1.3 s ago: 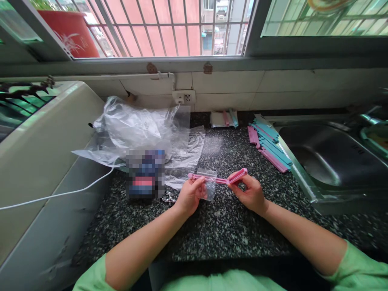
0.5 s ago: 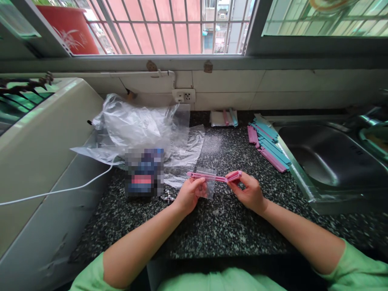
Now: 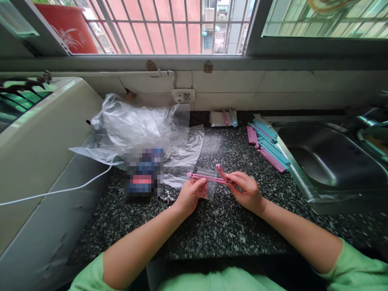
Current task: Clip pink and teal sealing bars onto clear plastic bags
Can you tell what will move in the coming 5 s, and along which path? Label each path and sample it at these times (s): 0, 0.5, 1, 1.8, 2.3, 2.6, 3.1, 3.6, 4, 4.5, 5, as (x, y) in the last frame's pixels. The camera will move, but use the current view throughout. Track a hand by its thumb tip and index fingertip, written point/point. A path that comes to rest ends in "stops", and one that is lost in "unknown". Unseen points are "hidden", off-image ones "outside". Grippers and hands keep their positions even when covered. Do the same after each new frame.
small clear plastic bag: (206, 184) (206, 186) (207, 186) (208, 188) (208, 187) (212, 189) (214, 186) (214, 187) (214, 187) (217, 184) (213, 187)
left hand: (208, 179)/(205, 183) (209, 179)/(208, 183) (209, 180)/(210, 181) (212, 185)/(210, 183) (205, 176)/(202, 182) (209, 180)/(207, 184) (209, 180)/(207, 184) (209, 180)/(207, 186) (208, 180)/(208, 186) (214, 187)/(208, 197) (209, 179)/(202, 186)
right hand: (228, 182)/(223, 177) (228, 184)/(221, 175) (227, 185)/(219, 177) (227, 185)/(217, 178) (228, 185)/(218, 179) (224, 185)/(222, 178) (225, 185)/(225, 187) (225, 185)/(226, 188) (225, 186)/(225, 187) (230, 180)/(230, 182) (220, 192)/(223, 187)

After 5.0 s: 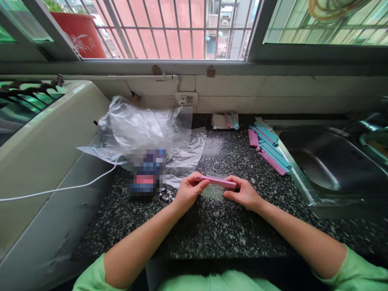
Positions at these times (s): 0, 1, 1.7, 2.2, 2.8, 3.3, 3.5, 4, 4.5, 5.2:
pink sealing clip: (218, 182) (216, 163) (231, 119) stops
small clear plastic bag: (215, 188) (214, 168) (221, 121) stops
long clear plastic bag: hidden hidden hidden hidden hidden (149, 125) (153, 125) (191, 121) (224, 149) (222, 172)
left hand: (211, 180)/(203, 187) (217, 166)/(213, 169) (223, 133)/(219, 123) (223, 133)/(221, 127) (171, 128)/(172, 125) (151, 133)/(150, 125) (161, 139)/(160, 136) (168, 140)/(166, 135) (206, 162)/(207, 162) (207, 187)/(206, 189)
right hand: (221, 193)/(224, 188) (225, 171)/(226, 171) (232, 129)/(234, 130) (231, 125)/(235, 126) (186, 134)/(185, 134) (164, 128)/(168, 131) (170, 126)/(170, 129) (210, 118)/(211, 123) (248, 149)/(248, 153) (247, 179)/(241, 179)

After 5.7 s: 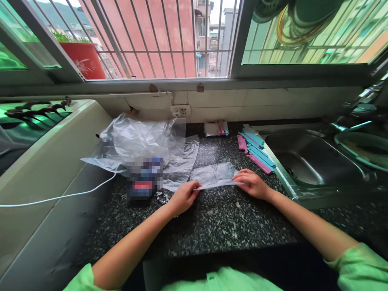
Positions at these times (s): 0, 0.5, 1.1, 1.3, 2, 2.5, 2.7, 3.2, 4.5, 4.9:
long clear plastic bag: (214, 176) (214, 171) (216, 170) (215, 170) (216, 171) (212, 185) (205, 187) (196, 197) (212, 189) (205, 216)
left hand: (198, 190)/(201, 190) (195, 172)/(193, 175) (204, 184)/(206, 180) (202, 184)/(203, 181) (203, 184)/(205, 187) (198, 179)/(198, 178) (192, 175)/(190, 180) (182, 171)/(177, 177) (206, 213)/(204, 213) (205, 183)/(205, 185)
right hand: (237, 184)/(234, 184) (232, 167)/(232, 169) (237, 169)/(235, 164) (234, 175)/(232, 174) (221, 182)/(219, 176) (212, 180)/(215, 187) (208, 185)/(212, 187) (207, 218)/(212, 219) (225, 168)/(228, 170) (209, 185)/(214, 187)

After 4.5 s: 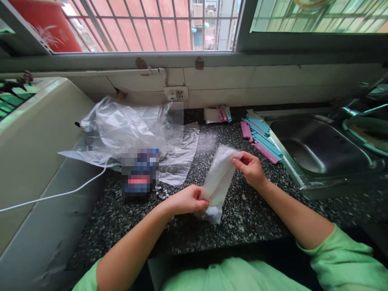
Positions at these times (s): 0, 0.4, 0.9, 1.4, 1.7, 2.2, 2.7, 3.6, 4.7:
long clear plastic bag: (218, 183) (210, 213) (205, 213) (203, 211) (205, 198) (204, 201) (203, 200) (200, 202) (196, 204)
pink sealing clip: (264, 153) (264, 153) (264, 153) (264, 153) (264, 153) (264, 153) (264, 153) (261, 155) (213, 176)
left hand: (211, 209)/(209, 208) (210, 177)/(209, 179) (206, 177)/(203, 181) (207, 176)/(205, 181) (204, 174)/(203, 177) (204, 175)/(203, 180) (205, 175)/(203, 179) (199, 172)/(197, 177) (200, 174)/(198, 177)
right hand: (232, 160)/(235, 162) (214, 179)/(219, 181) (216, 175)/(217, 177) (217, 173)/(218, 176) (214, 179)/(215, 178) (215, 178)/(216, 175) (220, 171)/(220, 171) (264, 161)/(268, 160) (221, 176)/(224, 185)

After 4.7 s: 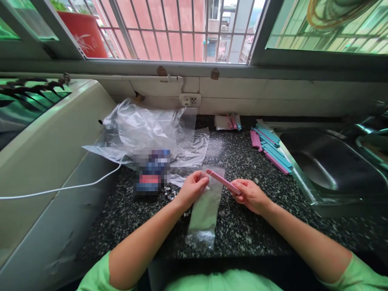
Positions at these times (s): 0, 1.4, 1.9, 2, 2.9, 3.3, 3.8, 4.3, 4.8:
left hand: (211, 178)/(208, 181) (215, 182)/(216, 180) (212, 182)/(212, 182) (211, 183)/(211, 181) (214, 183)/(212, 182) (210, 175)/(207, 185) stops
right hand: (232, 182)/(234, 191) (235, 183)/(233, 182) (235, 184)/(231, 182) (235, 184)/(231, 181) (233, 186)/(230, 182) (232, 187)/(228, 185) (233, 186)/(228, 183) (234, 185)/(228, 182) (234, 184)/(229, 180)

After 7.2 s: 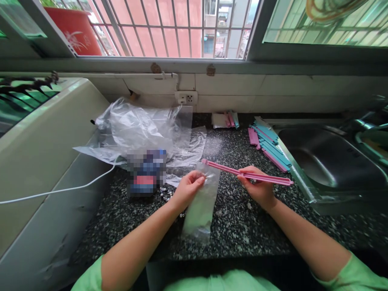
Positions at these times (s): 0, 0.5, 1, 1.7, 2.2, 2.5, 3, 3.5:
long clear plastic bag: (201, 202) (205, 206) (206, 211) (205, 211) (208, 212) (209, 213) (213, 212) (216, 210)
pink sealing clip: (242, 173) (234, 183) (230, 184) (218, 183) (215, 185) (212, 185) (216, 183) (217, 181)
left hand: (208, 178)/(203, 181) (212, 183)/(209, 184) (211, 180)/(207, 184) (210, 179)/(201, 186) (212, 182)/(208, 185) (215, 187)/(211, 186) (212, 182)/(211, 187) (212, 181)/(208, 185)
right hand: (238, 175)/(238, 173) (230, 183)/(230, 181) (228, 185)/(227, 184) (231, 186)/(229, 184) (227, 186)/(228, 176) (226, 185)/(226, 184) (231, 180)/(232, 184) (233, 179)/(234, 182)

